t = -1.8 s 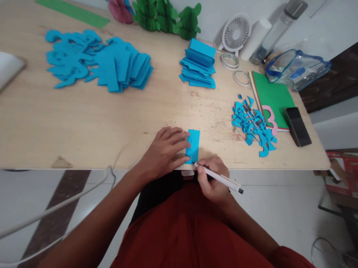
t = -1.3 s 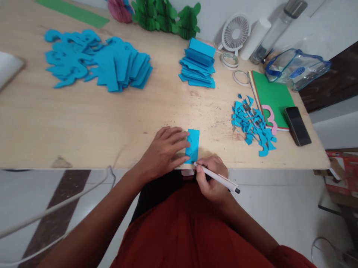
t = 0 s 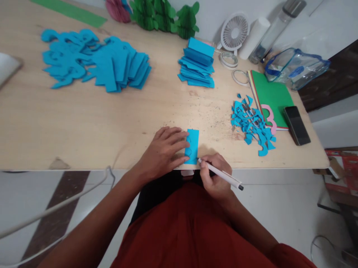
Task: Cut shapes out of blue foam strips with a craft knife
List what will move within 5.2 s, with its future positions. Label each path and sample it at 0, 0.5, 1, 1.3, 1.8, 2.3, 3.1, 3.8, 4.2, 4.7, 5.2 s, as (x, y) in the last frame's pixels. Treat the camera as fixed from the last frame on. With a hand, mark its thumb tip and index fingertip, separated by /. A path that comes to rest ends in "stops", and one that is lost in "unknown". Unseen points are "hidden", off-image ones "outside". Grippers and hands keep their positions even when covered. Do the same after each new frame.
white pen with black ends: (220, 173) (220, 174) (219, 174) (218, 173) (217, 171) (217, 169) (215, 165) (213, 163) stops
right hand: (204, 162)/(200, 165) (205, 162)/(200, 164) (204, 161)/(199, 162) (204, 160)/(199, 160) (204, 158)/(199, 159) (204, 157)/(199, 159) (202, 154)/(196, 155) (200, 152)/(194, 154) (200, 152)/(195, 154) (201, 151)/(195, 151) (202, 150)/(195, 150)

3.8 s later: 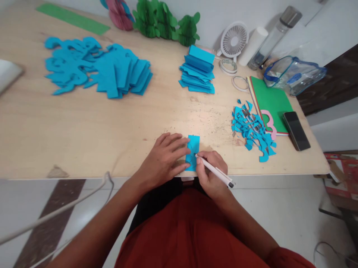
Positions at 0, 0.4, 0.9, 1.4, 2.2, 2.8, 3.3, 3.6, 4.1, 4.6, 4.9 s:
white pen with black ends: (214, 170) (215, 171) (215, 170) (215, 169) (215, 169) (216, 168) (215, 167) (215, 167) (213, 165) (213, 162) (213, 159)
right hand: (201, 159)/(195, 161) (202, 159)/(196, 161) (202, 158)/(196, 158) (203, 157)/(197, 157) (203, 157)/(197, 158) (202, 156)/(197, 157) (203, 155)/(197, 155) (203, 155)/(197, 155) (203, 154)/(197, 154) (202, 152)/(196, 151) (201, 150)/(195, 149)

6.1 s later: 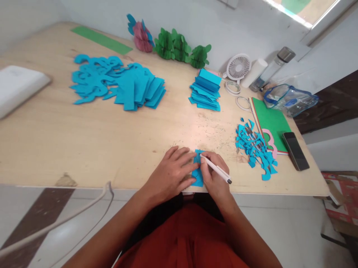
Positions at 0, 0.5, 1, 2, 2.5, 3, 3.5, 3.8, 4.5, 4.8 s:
white pen with black ends: (216, 169) (212, 163) (214, 162) (226, 182) (231, 182) (225, 172) (219, 172) (217, 175) (219, 173) (220, 172)
right hand: (204, 160)/(200, 158) (201, 156)/(196, 156) (203, 154)/(198, 154) (212, 175)/(206, 170) (215, 175)/(210, 170) (209, 166)/(206, 166) (205, 164)/(201, 163) stops

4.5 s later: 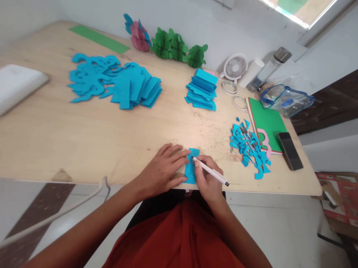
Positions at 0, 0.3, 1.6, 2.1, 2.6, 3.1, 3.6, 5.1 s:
left hand: (184, 176)/(191, 162) (186, 176)/(191, 161) (185, 175)/(190, 162) (185, 175)/(191, 161) (185, 175)/(191, 158) (180, 171)/(188, 164) (183, 177)/(186, 168) (182, 178)/(185, 175)

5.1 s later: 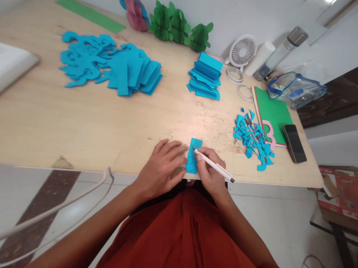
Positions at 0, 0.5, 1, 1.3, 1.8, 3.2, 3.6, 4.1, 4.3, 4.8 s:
left hand: (184, 168)/(187, 165) (184, 169)/(187, 168) (183, 169)/(186, 169) (183, 169)/(185, 170) (183, 169)/(185, 171) (183, 170)/(184, 171) (183, 170)/(184, 172) (183, 170)/(183, 172) (183, 170)/(183, 172) (184, 163)/(188, 162)

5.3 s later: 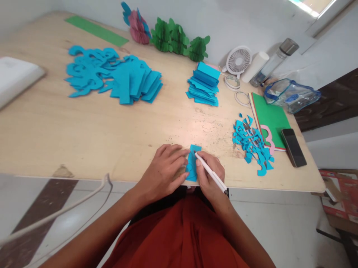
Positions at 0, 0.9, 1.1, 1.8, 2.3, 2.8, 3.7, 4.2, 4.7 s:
left hand: (186, 171)/(190, 165) (179, 171)/(185, 171) (180, 173)/(187, 169) (181, 171)/(189, 164) (181, 172)/(189, 164) (183, 175)/(188, 171) (184, 176)/(188, 173) stops

